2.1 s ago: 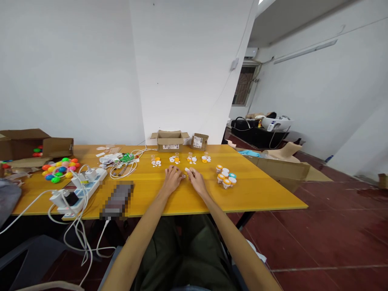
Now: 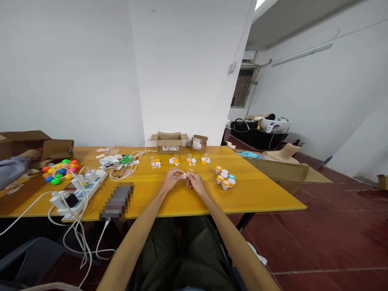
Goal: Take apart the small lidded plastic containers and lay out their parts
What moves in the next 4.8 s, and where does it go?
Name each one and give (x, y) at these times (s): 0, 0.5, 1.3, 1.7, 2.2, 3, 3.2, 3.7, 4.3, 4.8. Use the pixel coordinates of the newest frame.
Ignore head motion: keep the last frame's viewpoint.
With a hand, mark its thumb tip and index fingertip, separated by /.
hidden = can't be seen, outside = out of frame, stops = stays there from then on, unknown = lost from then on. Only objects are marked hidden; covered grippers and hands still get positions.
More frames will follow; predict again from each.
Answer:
pile of white and orange container parts: (156, 163) (156, 163) (156, 163) (156, 163) (155, 159) (149, 156) (149, 156) (148, 159) (148, 162) (148, 162)
left hand: (185, 177)/(184, 174) (184, 179)/(186, 180) (171, 171)/(173, 171) (164, 170)/(168, 169) (161, 165)/(165, 165) (153, 160)/(154, 163) (153, 160)/(154, 163) (154, 149)/(156, 152) (160, 173)/(160, 173) (163, 172)/(161, 169)
right hand: (184, 171)/(185, 182) (189, 171)/(187, 178) (186, 177)/(184, 178) (186, 177)/(185, 179) (184, 177)/(184, 182) (185, 180)/(183, 183) (184, 179)/(183, 183) (186, 180)/(183, 183) stops

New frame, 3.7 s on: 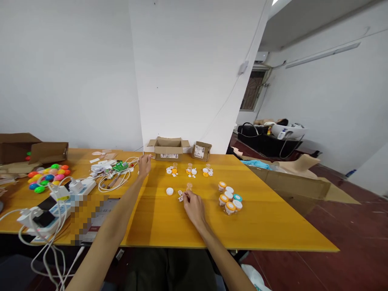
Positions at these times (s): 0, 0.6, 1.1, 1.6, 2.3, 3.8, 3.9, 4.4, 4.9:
orange round lid section: (170, 194) (170, 194) (170, 194) (170, 195) (171, 198) (175, 201) stops
left hand: (150, 157)/(153, 160) (156, 183)/(156, 182) (158, 182)/(157, 178) (171, 195)/(173, 193) (172, 198)/(174, 194) (178, 205)/(177, 194) (177, 205)/(177, 195) stops
right hand: (183, 195)/(180, 198) (183, 195)/(180, 197) (185, 194)/(182, 197) (183, 197)/(179, 198) (183, 195)/(179, 196) (174, 199)/(175, 196) stops

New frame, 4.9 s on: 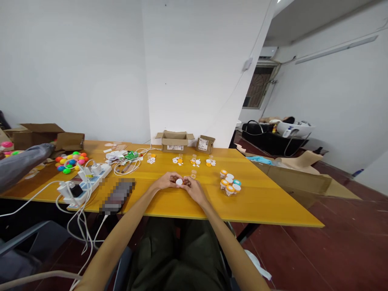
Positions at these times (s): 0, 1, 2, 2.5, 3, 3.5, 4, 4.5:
left hand: (181, 189)/(182, 181) (179, 179)/(179, 175) (178, 181)/(182, 181) (177, 185)/(183, 184) stops

